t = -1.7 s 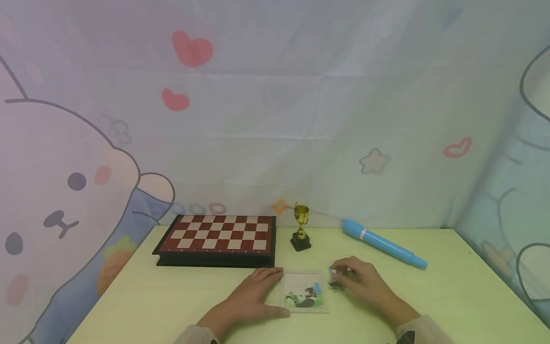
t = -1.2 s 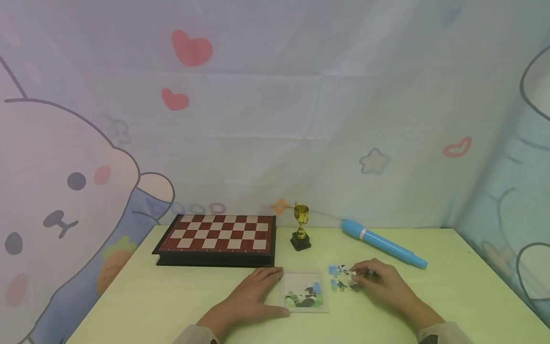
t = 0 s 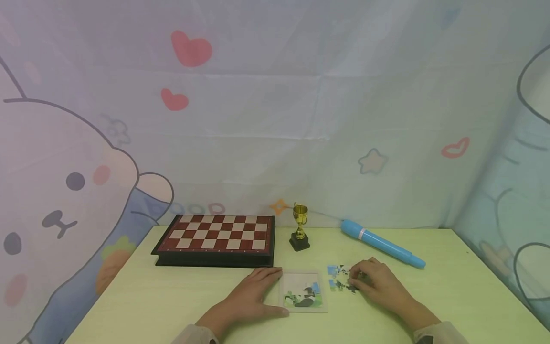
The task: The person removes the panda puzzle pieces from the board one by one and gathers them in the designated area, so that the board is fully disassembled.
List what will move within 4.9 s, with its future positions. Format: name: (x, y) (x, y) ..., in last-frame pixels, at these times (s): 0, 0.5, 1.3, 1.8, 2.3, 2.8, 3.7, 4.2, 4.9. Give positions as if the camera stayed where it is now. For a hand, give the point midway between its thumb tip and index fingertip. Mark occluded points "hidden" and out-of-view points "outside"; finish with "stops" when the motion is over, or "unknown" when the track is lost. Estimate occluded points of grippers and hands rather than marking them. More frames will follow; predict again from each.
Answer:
right hand: (344, 274) (343, 274) (317, 274) (306, 274) (310, 278) (311, 280) (310, 279) (310, 279) (317, 275)

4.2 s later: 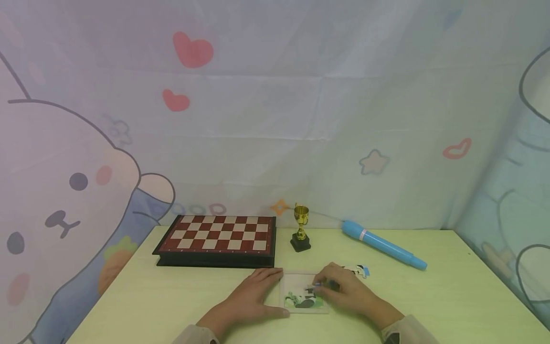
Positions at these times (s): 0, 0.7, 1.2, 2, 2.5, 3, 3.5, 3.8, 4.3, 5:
blue sky and panda paw puzzle piece: (315, 287) (319, 284) (348, 278) (372, 286) stops
right hand: (311, 279) (318, 276) (342, 273) (364, 276) (363, 276) (360, 271) (324, 281) (296, 286) (283, 287) (284, 287)

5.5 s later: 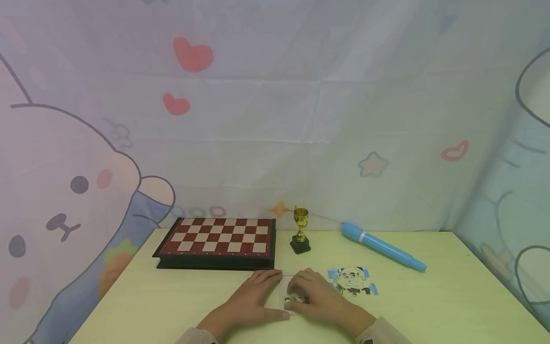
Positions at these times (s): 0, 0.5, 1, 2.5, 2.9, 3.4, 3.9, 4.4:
green foliage corner puzzle piece: (291, 299) (290, 299) (290, 297) (321, 298) (345, 302) stops
right hand: (284, 290) (282, 290) (283, 290) (316, 284) (336, 289) (331, 290) stops

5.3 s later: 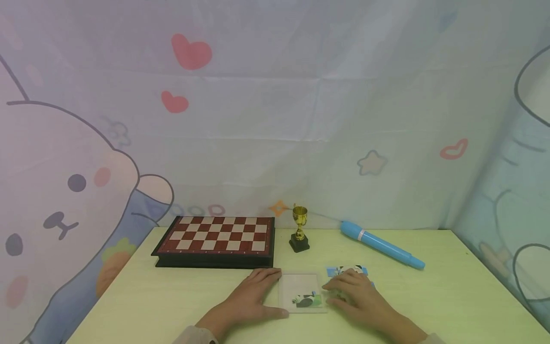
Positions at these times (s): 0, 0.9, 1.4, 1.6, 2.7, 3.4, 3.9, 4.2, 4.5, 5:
black and white panda legs puzzle piece: (302, 303) (299, 299) (299, 299) (299, 299) (299, 297) (309, 296) (350, 297) (359, 301) stops
right hand: (321, 286) (293, 290) (293, 292) (293, 292) (291, 290) (302, 283) (342, 288) (350, 293) stops

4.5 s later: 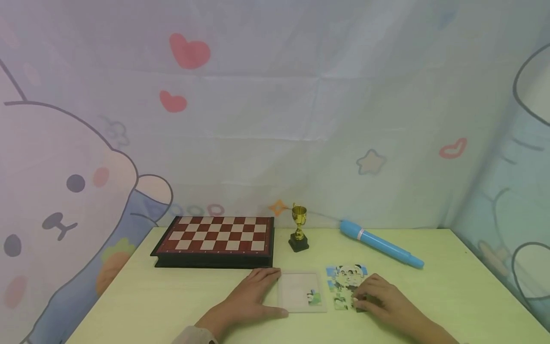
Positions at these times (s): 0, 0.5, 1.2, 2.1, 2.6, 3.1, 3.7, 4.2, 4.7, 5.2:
green and blue corner puzzle piece: (314, 298) (314, 298) (313, 296) (313, 297) (313, 296) (316, 295) (330, 294) (372, 299) (382, 311) (372, 309)
right hand: (348, 294) (347, 294) (306, 287) (307, 286) (309, 283) (311, 282) (326, 282) (361, 286) (370, 292) (361, 294)

